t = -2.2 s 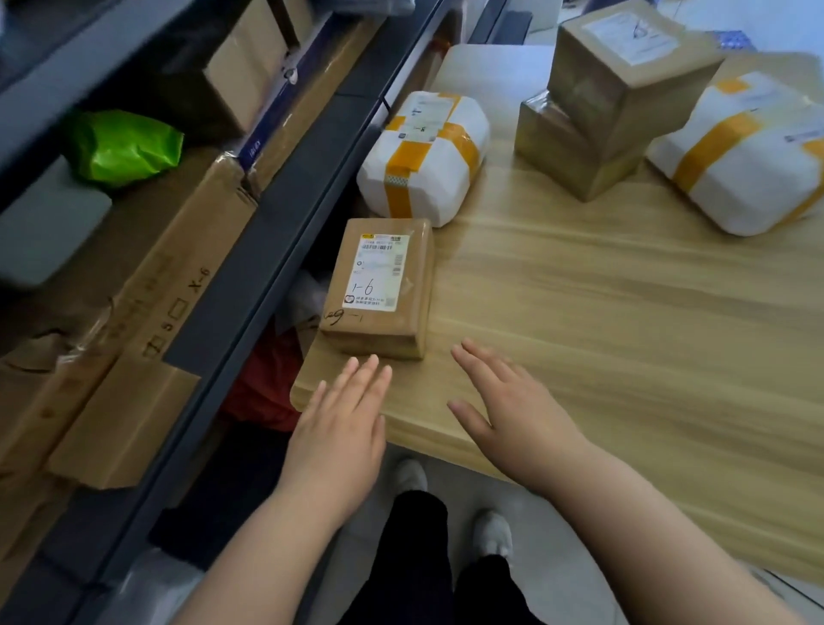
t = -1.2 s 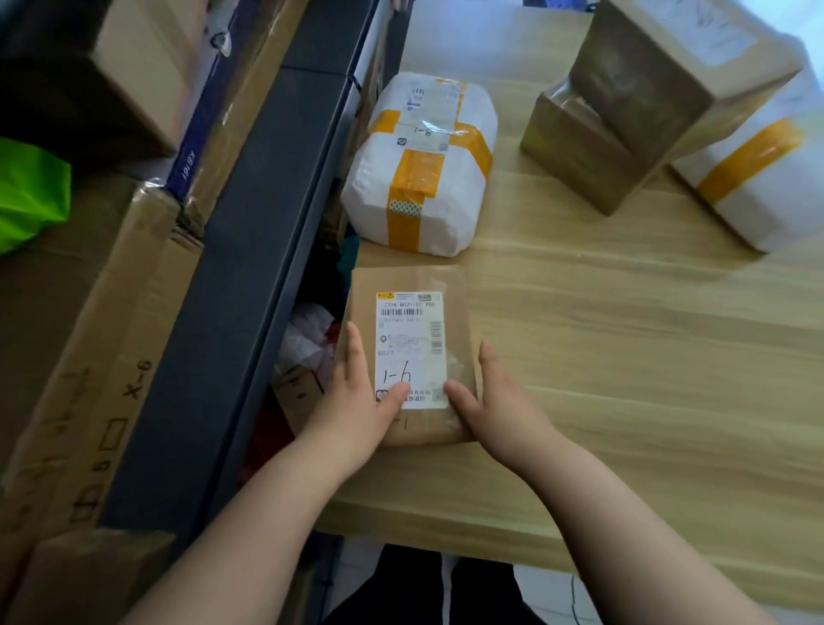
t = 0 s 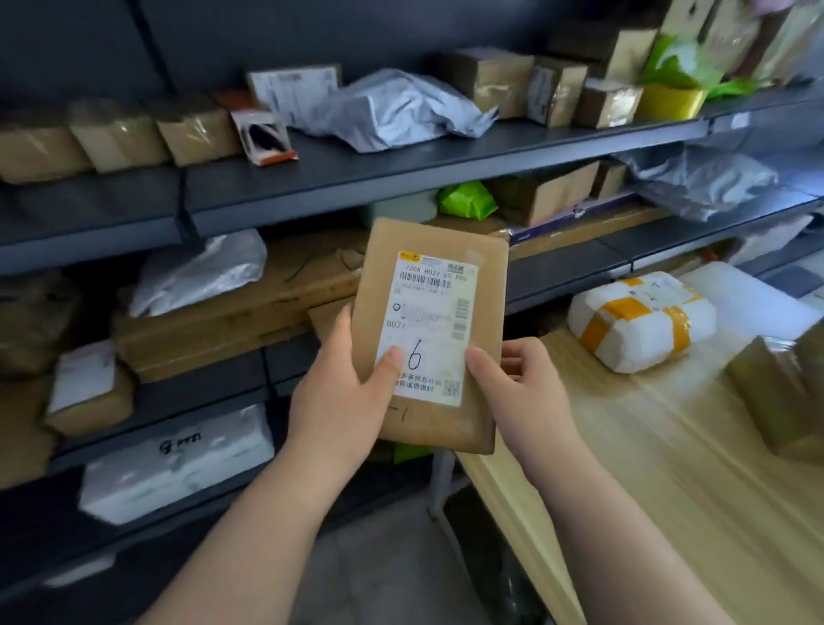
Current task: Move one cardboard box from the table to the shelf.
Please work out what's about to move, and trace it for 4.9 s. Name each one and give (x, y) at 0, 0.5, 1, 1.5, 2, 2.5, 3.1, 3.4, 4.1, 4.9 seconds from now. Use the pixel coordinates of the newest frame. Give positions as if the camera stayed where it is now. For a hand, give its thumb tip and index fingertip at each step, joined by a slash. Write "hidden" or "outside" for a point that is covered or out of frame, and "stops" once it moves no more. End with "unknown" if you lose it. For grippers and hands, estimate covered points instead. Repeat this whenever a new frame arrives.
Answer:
cardboard box marked 1-6: (427, 332) outside hidden hidden hidden hidden hidden hidden hidden hidden
left hand: (398, 343)/(373, 294) outside unknown
right hand: (472, 340)/(489, 346) outside unknown

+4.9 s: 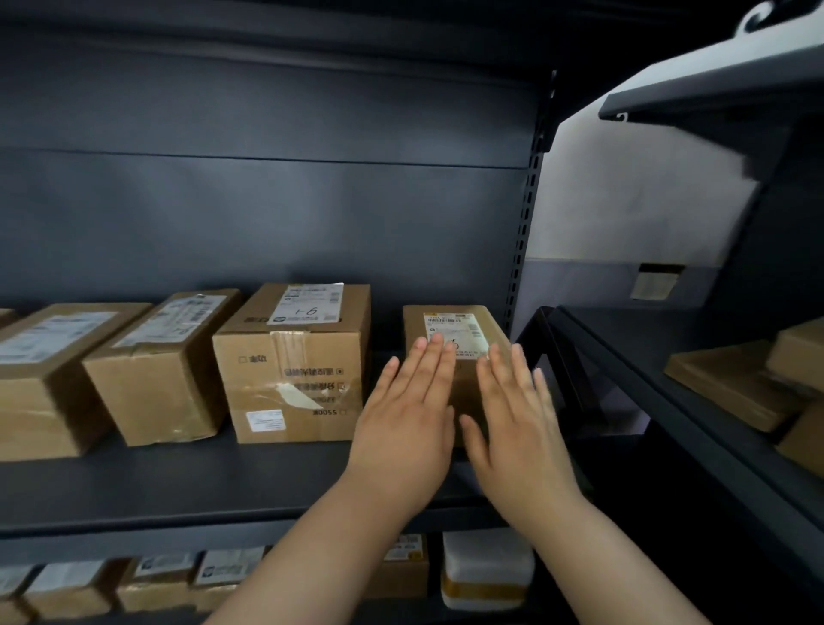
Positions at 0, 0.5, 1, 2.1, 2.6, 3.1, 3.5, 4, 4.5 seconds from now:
left hand: (448, 398)/(447, 337) (328, 501)/(353, 427) outside unknown
right hand: (465, 413)/(482, 353) (341, 500)/(390, 426) outside unknown

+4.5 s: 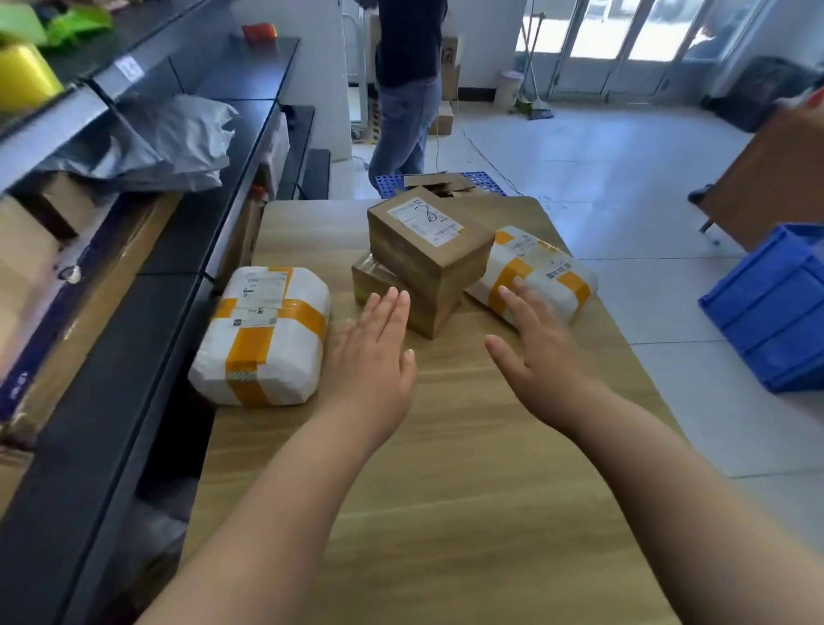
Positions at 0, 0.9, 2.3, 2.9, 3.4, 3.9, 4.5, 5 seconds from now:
cardboard box with scribbled 1-8 label: (429, 241) (429, 237) (426, 443) (395, 485) hidden hidden hidden hidden
left hand: (406, 340)/(398, 280) (439, 282)/(407, 267) (386, 492)/(376, 473) (369, 592)/(363, 542) unknown
right hand: (485, 333)/(498, 279) (469, 250)/(484, 233) (463, 483)/(472, 450) (467, 496)/(446, 424) unknown

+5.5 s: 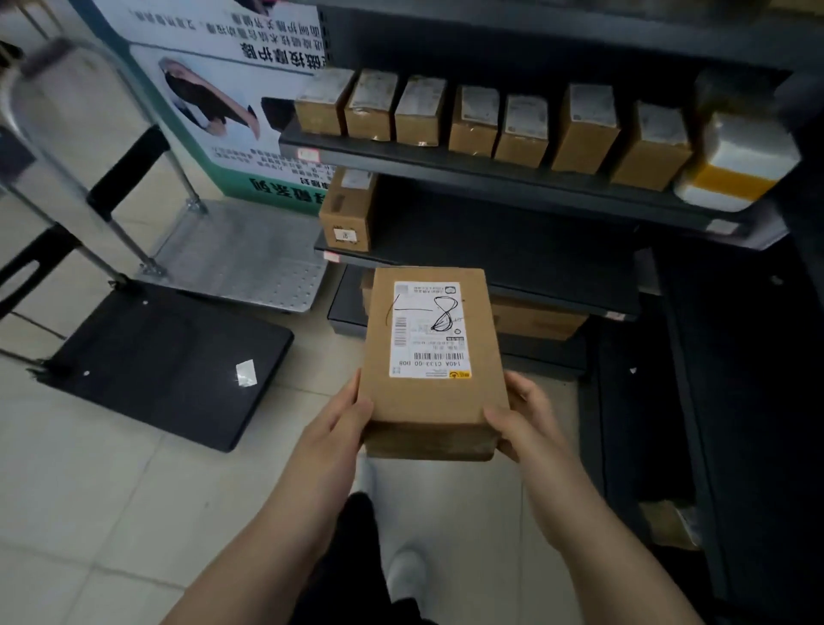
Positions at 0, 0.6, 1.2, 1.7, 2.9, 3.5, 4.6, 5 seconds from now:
cardboard box with scribbled 1-8 label: (430, 358) (409, 245) (410, 231) (409, 222) (409, 222) (409, 222) hidden hidden
left hand: (370, 388)/(377, 358) (376, 269)/(388, 253) (386, 245)/(386, 238) (386, 298)/(390, 275) (399, 260)/(407, 235) (428, 186)/(444, 150) unknown
right hand: (486, 404)/(492, 366) (435, 287)/(437, 268) (423, 261)/(426, 251) (421, 292)/(429, 273) (399, 260)/(411, 231) (449, 190)/(481, 168) unknown

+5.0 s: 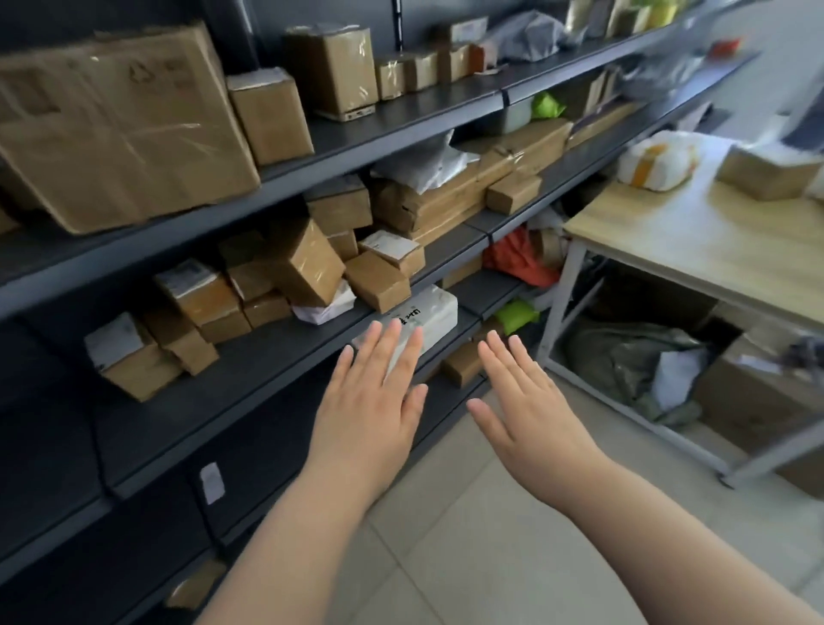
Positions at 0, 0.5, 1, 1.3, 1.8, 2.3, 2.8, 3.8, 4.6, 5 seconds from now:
taped cardboard box marked 1-8: (767, 171) (767, 171) (767, 171) (767, 171) (767, 171) (767, 171) (767, 171) (806, 170) (774, 209) (764, 219)
left hand: (422, 381)/(414, 319) (593, 361)/(593, 305) outside outside outside (778, 168)/(784, 144) (756, 149)/(760, 129) (795, 161)/(790, 156) (776, 194)/(751, 195) (765, 204)/(754, 208)
right hand: (467, 392)/(481, 329) (651, 397)/(681, 348) outside outside outside outside (808, 157)/outside (789, 179)/(790, 165) (806, 196)/(797, 194) (798, 207)/(808, 214)

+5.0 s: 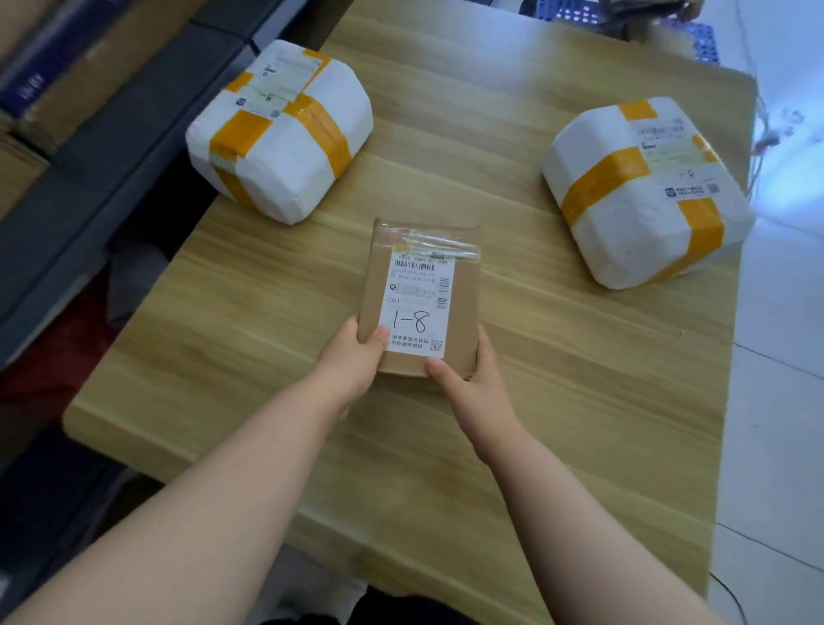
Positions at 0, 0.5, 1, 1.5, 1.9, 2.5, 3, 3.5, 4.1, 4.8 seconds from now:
taped cardboard box marked 1-8: (421, 299) (65, 433) hidden hidden hidden hidden hidden hidden hidden hidden
left hand: (384, 326)/(381, 318) (20, 504)/(36, 471) unknown
right hand: (421, 364)/(467, 320) (130, 500)/(165, 393) unknown

